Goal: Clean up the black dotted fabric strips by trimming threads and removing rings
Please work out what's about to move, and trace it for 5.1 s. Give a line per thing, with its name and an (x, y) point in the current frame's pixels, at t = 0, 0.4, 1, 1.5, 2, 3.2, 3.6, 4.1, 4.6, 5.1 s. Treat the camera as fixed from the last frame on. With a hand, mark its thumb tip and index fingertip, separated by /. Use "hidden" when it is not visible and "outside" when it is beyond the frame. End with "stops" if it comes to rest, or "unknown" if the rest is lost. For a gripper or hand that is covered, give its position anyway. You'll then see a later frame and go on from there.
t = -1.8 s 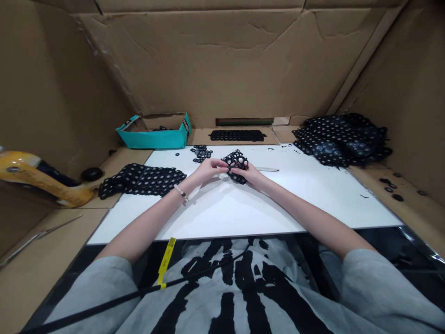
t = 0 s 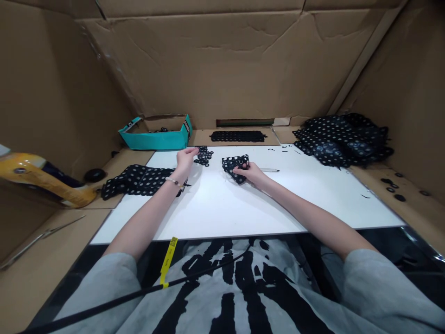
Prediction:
black rubber lattice strip: (235, 166) (235, 166) (233, 165) (234, 165) (234, 165) (236, 164) (235, 164) (250, 158) (244, 127) (221, 122)
left hand: (202, 151)/(202, 152) (210, 157)/(210, 150) (209, 155)/(209, 156) (221, 164)/(221, 162) (220, 162)/(219, 163) (229, 167)/(230, 171) (201, 146)/(204, 150) (206, 166)/(207, 167) (207, 161)/(210, 158) (209, 164)/(212, 160)
right hand: (231, 171)/(236, 170) (231, 170)/(233, 169) (231, 173)/(238, 171) (229, 171)/(238, 170) (229, 173)/(238, 172) (231, 173)/(234, 167) (231, 175)/(235, 167) (257, 160)/(262, 156) (230, 94)/(236, 90) (241, 104)/(240, 108)

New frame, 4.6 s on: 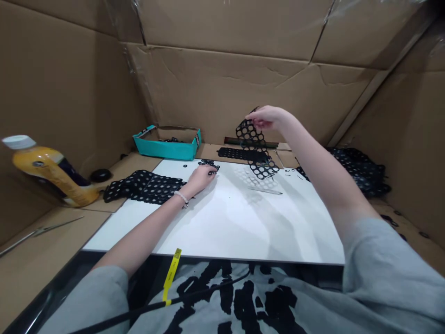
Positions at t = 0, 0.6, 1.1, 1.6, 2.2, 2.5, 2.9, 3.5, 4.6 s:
black rubber lattice strip: (254, 148) (232, 140) (246, 154) stops
left hand: (215, 175)/(218, 172) (216, 179)/(219, 175) (216, 181)/(219, 177) (217, 182)/(220, 177) (218, 183)/(221, 180) (218, 182)/(222, 180) (219, 182)/(221, 180) (218, 182)/(221, 180) (225, 188)/(225, 182)
right hand: (246, 118)/(252, 116) (253, 127)/(251, 130) (265, 151)/(267, 152) (226, 159)/(226, 156) (225, 154)/(224, 155) (224, 154)/(222, 153) (258, 153)/(253, 152) (268, 159)/(267, 159) (191, 178)/(183, 174)

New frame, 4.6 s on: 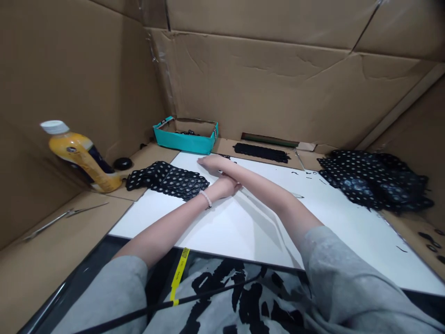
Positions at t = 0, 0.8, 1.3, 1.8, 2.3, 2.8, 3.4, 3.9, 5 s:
black dotted strip with rings: (181, 183) (183, 187) (182, 185) (178, 183) (209, 193) (233, 198) stops
white pen-shaped trimming tool: (298, 196) (298, 196) (294, 193) (291, 192) (340, 179) (344, 192) (340, 196) (343, 196) (334, 198)
left hand: (240, 184)/(241, 178) (198, 180)/(200, 174) (194, 180)/(195, 173) (183, 177)/(189, 167) (227, 188)/(225, 183) (267, 194)/(266, 191) (269, 190)/(267, 190) (268, 190)/(266, 188) (267, 196)/(262, 191)
right hand: (206, 171)/(198, 166) (216, 161)/(211, 159) (228, 162)/(221, 158) (287, 195)/(283, 194) (281, 177)/(279, 173) (284, 177)/(268, 181) (275, 186)/(277, 189) (276, 186)/(279, 187) (272, 192)/(276, 193)

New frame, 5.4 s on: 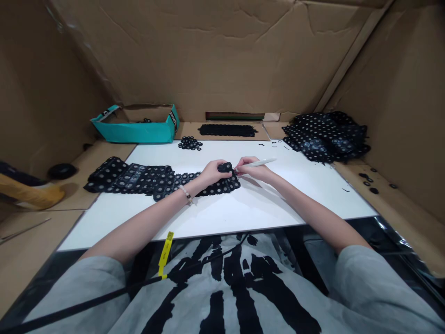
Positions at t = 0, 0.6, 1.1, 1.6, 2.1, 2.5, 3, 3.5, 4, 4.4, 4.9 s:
white pen-shaped trimming tool: (257, 163) (256, 161) (257, 162) (259, 163) (255, 166) (258, 163) (257, 164) (252, 168) (254, 166) (239, 185) (236, 167)
right hand: (237, 170)/(239, 170) (238, 166)/(239, 168) (236, 164)/(239, 166) (236, 164)/(239, 166) (235, 166)/(237, 168) (236, 166)/(238, 168) (237, 170)/(239, 172) (236, 169)/(235, 172) (238, 167)/(237, 170) (233, 175)/(227, 173) (232, 165)/(232, 169)

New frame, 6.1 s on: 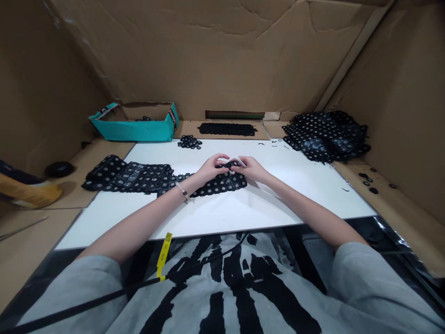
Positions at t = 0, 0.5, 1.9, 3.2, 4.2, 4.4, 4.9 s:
white pen-shaped trimming tool: (232, 161) (241, 161) (241, 168) (250, 157) (252, 157) (250, 159) (368, 153)
small black rubber piece: hidden hidden (233, 165) (236, 166) (252, 165) (250, 163) (362, 164)
left hand: (229, 170)/(229, 160) (230, 169)/(228, 166) (233, 166)/(232, 162) (236, 169)/(234, 169) (218, 162)/(220, 154) (219, 164)/(221, 155) (228, 174)/(225, 160)
right hand: (233, 167)/(232, 166) (232, 168)/(233, 170) (231, 168)/(233, 166) (236, 166)/(237, 170) (254, 167)/(255, 165) (253, 166)/(250, 163) (363, 167)/(368, 162)

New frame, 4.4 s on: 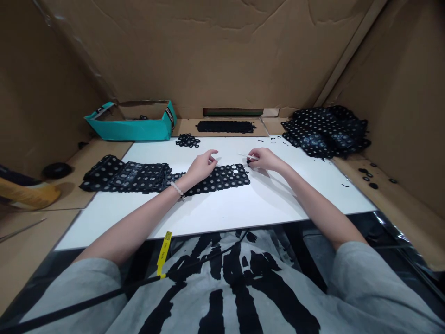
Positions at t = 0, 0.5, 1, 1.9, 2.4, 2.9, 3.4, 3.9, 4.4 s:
white pen-shaped trimming tool: (248, 157) (367, 148) (382, 132) (254, 157) (254, 157) (253, 157) (255, 157) (247, 163) (252, 159)
small black rubber piece: (248, 161) (361, 160) hidden hidden hidden hidden hidden hidden hidden
left hand: (217, 162)/(219, 153) (226, 173)/(223, 158) (228, 172)/(227, 172) (230, 168)/(229, 167) (230, 167)/(230, 168) (230, 168)/(230, 168) (231, 167)/(231, 168) (230, 169)/(230, 171) (230, 175)/(227, 164)
right hand: (252, 164)/(248, 160) (361, 163)/(366, 157) (363, 134)/(350, 133) (235, 162)/(238, 163) (235, 162)/(238, 164) (234, 162)/(237, 164) (235, 160)/(239, 163) (232, 166)/(235, 167) (234, 169)/(237, 169)

